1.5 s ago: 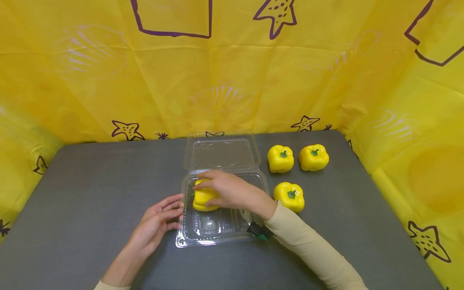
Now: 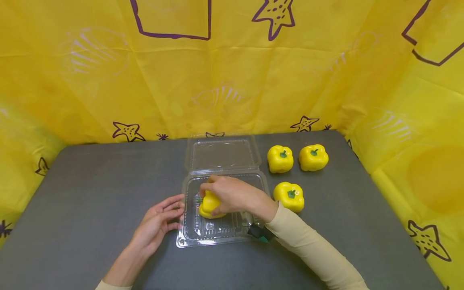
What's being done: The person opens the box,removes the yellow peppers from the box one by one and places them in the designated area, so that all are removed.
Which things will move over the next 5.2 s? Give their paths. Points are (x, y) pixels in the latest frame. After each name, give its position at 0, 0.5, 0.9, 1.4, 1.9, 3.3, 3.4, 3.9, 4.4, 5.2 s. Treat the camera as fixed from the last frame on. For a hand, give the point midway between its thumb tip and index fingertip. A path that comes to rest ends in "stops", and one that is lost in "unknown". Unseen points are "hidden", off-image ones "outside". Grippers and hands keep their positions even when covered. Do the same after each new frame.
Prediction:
yellow bell pepper: (212, 204) (214, 206) (211, 203) (211, 195) (215, 194) (245, 184) (247, 183) (257, 182) (263, 181) (284, 177)
right hand: (204, 209) (204, 211) (206, 210) (209, 206) (216, 204) (250, 196) (253, 196) (263, 194) (271, 193) (291, 189)

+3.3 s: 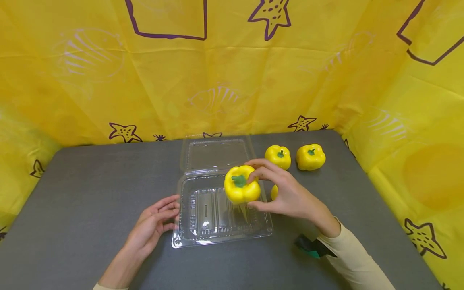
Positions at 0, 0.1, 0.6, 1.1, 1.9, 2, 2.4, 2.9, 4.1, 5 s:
yellow bell pepper: (242, 184) (245, 184) (254, 182) (261, 181) (281, 177) (283, 177) (293, 176) (307, 174) (322, 184) (319, 195)
right hand: (248, 196) (250, 196) (260, 194) (268, 193) (288, 189) (290, 189) (302, 187) (316, 184) (331, 195) (325, 205)

